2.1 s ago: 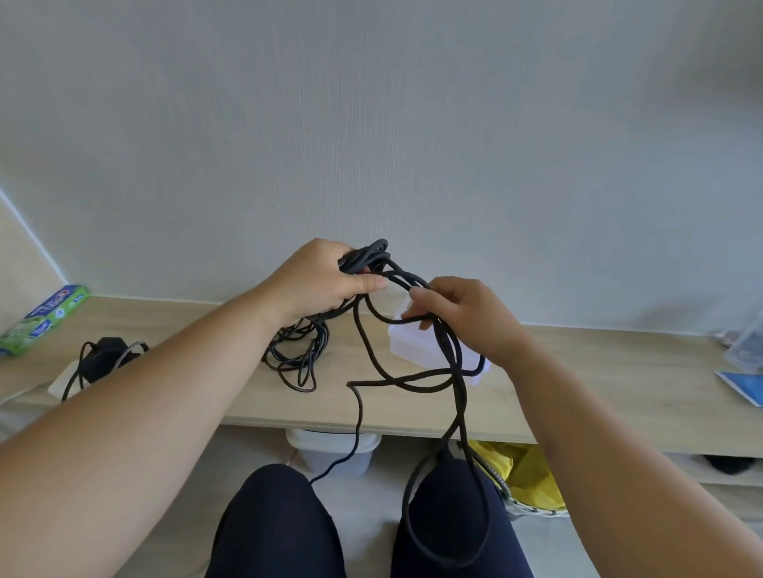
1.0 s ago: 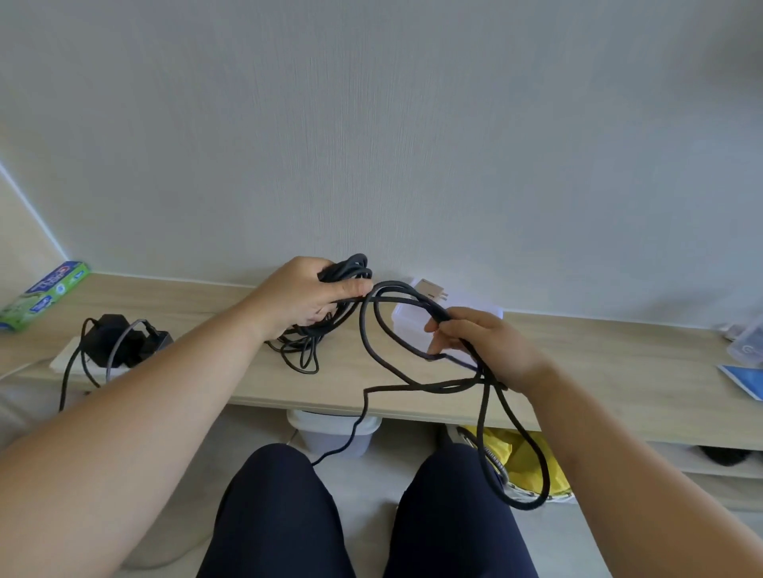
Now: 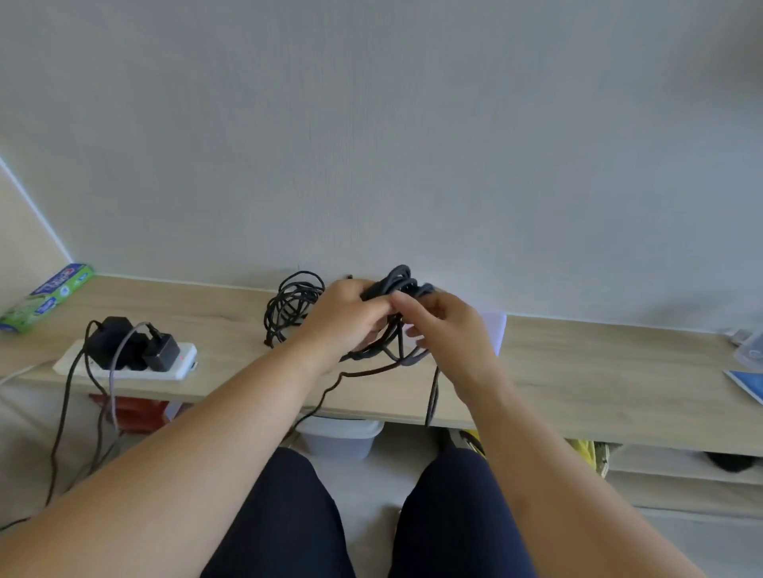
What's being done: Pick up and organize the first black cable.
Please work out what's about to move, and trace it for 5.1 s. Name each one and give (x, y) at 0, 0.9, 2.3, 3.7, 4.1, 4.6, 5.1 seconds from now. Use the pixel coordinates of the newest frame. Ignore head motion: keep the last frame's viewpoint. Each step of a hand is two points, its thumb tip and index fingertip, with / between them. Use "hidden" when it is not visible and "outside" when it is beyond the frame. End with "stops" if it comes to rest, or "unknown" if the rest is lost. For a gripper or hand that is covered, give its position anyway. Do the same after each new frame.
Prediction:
long thick black cable: (391, 304) (372, 287) (399, 174) (415, 244) (425, 272) (413, 296) (423, 300)
left hand: (395, 298)/(386, 311) (365, 288)/(358, 294) (372, 203)/(361, 216) (427, 223)/(398, 240) (458, 283)/(443, 293) (420, 277)/(412, 292) (432, 298)/(420, 311)
right hand: (401, 291)/(403, 316) (483, 266)/(480, 276) (536, 79)/(521, 92) (476, 153)/(464, 174) (491, 204)/(473, 213) (500, 267)/(498, 266) (456, 329)/(454, 315)

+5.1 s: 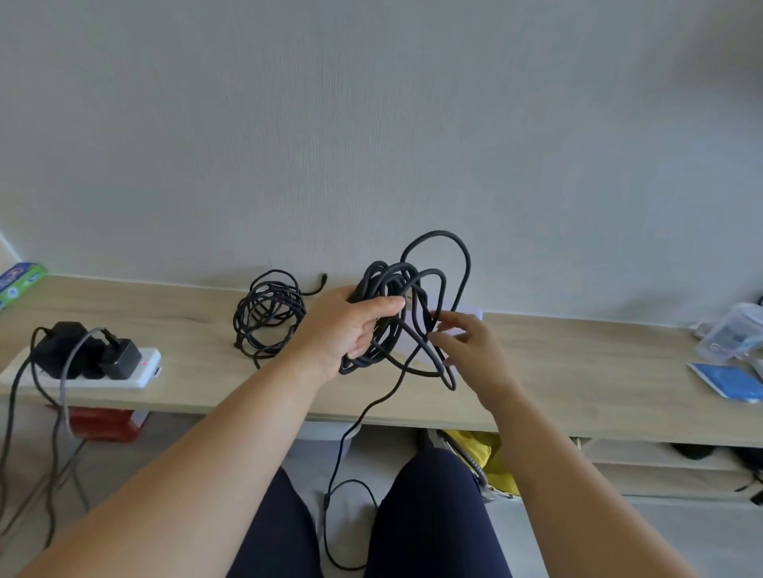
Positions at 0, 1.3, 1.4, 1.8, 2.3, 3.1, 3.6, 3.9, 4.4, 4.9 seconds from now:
long thick black cable: (393, 304) (371, 321) (372, 324) (367, 332) (358, 325) (337, 318) (362, 323) (378, 328) (373, 281) (343, 307)
left hand: (400, 303)/(387, 318) (398, 330)/(380, 327) (395, 326)/(380, 329) (377, 301)/(367, 320) (362, 307)/(355, 320) (334, 277)/(321, 314) (345, 298)/(331, 320) (394, 306)/(356, 325) (390, 278)/(366, 250) (337, 294)/(315, 306)
right hand: (428, 332)/(426, 317) (389, 317)/(379, 319) (388, 320)/(378, 317) (426, 348)/(427, 337) (425, 327)/(422, 339) (455, 255)/(441, 291) (467, 311)/(460, 317) (411, 291)/(414, 297) (428, 220)/(429, 240) (471, 247)/(462, 264)

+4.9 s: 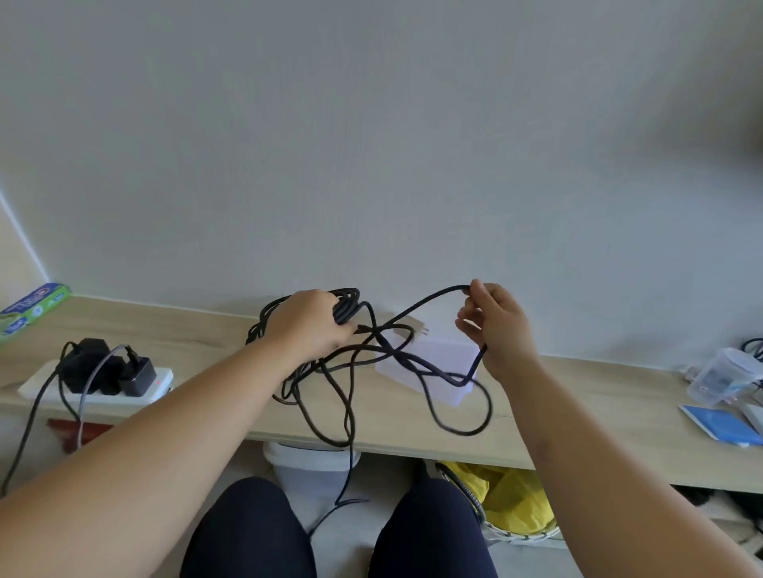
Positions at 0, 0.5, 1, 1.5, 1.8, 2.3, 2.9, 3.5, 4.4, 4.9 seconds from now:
long thick black cable: (358, 330) (368, 340) (358, 374) (356, 317) (355, 322) (350, 336) (350, 321) (344, 346) (329, 334) (368, 369)
left hand: (353, 318)/(333, 328) (372, 337)/(354, 348) (350, 383)/(341, 380) (360, 320)/(341, 328) (359, 320)/(343, 327) (354, 337)/(342, 343) (356, 316)/(348, 321) (343, 349)/(337, 355) (332, 340)/(320, 342) (368, 374)/(359, 375)
right hand: (471, 282)/(463, 296) (401, 348)/(386, 348) (463, 301)/(449, 305) (437, 340)/(434, 290) (392, 341)/(393, 346) (428, 316)/(426, 326) (478, 362)/(489, 316) (469, 293)/(465, 303) (463, 310)/(447, 309) (443, 305)/(429, 302)

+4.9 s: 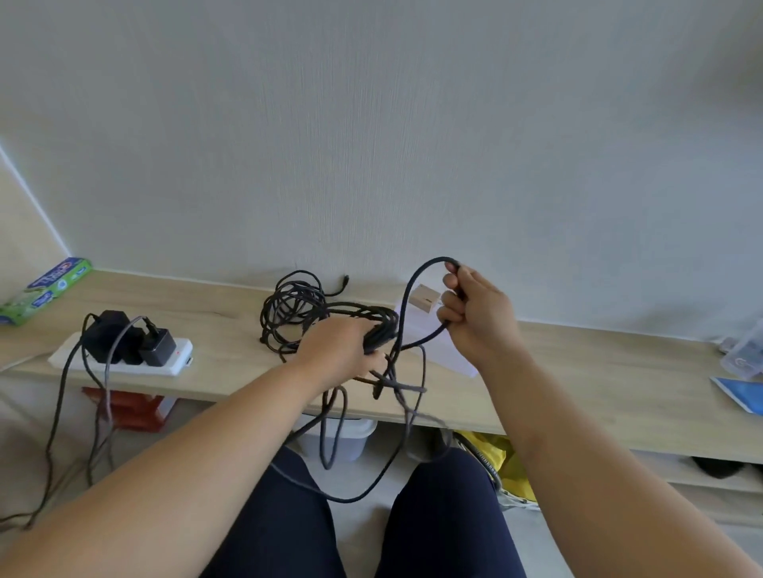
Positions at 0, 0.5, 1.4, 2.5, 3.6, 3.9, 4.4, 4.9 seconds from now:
long thick black cable: (381, 340) (326, 305) (331, 309) (330, 261) (344, 199) (350, 249) (361, 247) (339, 265)
left hand: (381, 345)/(372, 346) (326, 303)/(310, 310) (337, 309)/(321, 314) (326, 198)/(336, 229) (327, 184)/(304, 216) (347, 233)/(332, 255) (325, 203)/(321, 233) (318, 217)/(308, 247)
right hand: (460, 272)/(445, 269) (479, 335)/(464, 342) (433, 298)/(422, 321) (413, 275)/(388, 287) (457, 229)/(474, 250) (469, 216)/(465, 228) (456, 244)/(464, 250) (437, 276)/(443, 285)

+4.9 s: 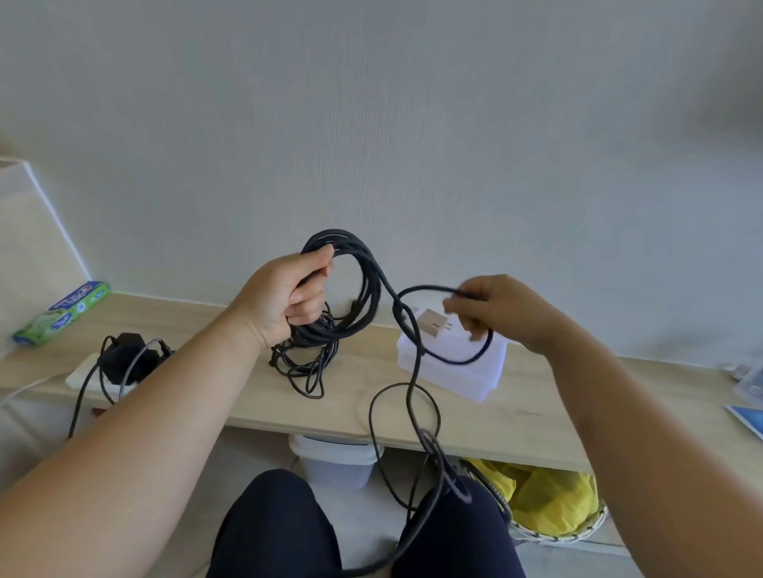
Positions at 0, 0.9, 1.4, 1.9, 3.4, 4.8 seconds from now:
long thick black cable: (352, 292) (387, 337) (391, 373) (389, 369) (401, 385) (408, 346)
left hand: (333, 248)/(323, 275) (380, 322)/(375, 344) (402, 333)/(394, 356) (400, 312)/(380, 351) (379, 328)/(393, 345) (431, 297)/(418, 322)
right hand: (445, 303)/(450, 311) (404, 329)/(375, 301) (390, 353)/(389, 346) (386, 358)/(390, 344) (399, 358)/(409, 360) (434, 283)/(430, 295)

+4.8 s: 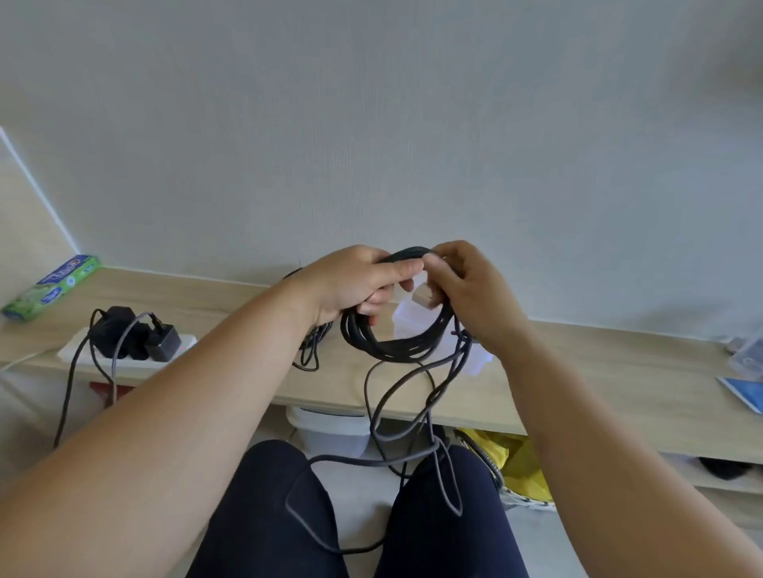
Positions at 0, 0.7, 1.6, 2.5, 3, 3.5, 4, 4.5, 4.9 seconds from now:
long thick black cable: (399, 316) (345, 280) (352, 142) (380, 267) (384, 288) (400, 323) (415, 297) (530, 229) (418, 304)
left hand: (424, 264)/(410, 291) (339, 242)/(329, 268) (301, 67)/(315, 117) (372, 213)/(374, 254) (393, 245)/(393, 279) (385, 257)/(395, 305) (380, 250)/(398, 276) (330, 302)/(342, 327) (444, 254)/(416, 209)
right hand: (428, 250)/(423, 263) (454, 282)/(452, 295) (469, 111)/(464, 110) (376, 242)/(366, 198) (413, 245)/(408, 210) (385, 285)/(398, 281) (437, 257)/(431, 257) (571, 229)/(552, 235) (436, 257)/(434, 271)

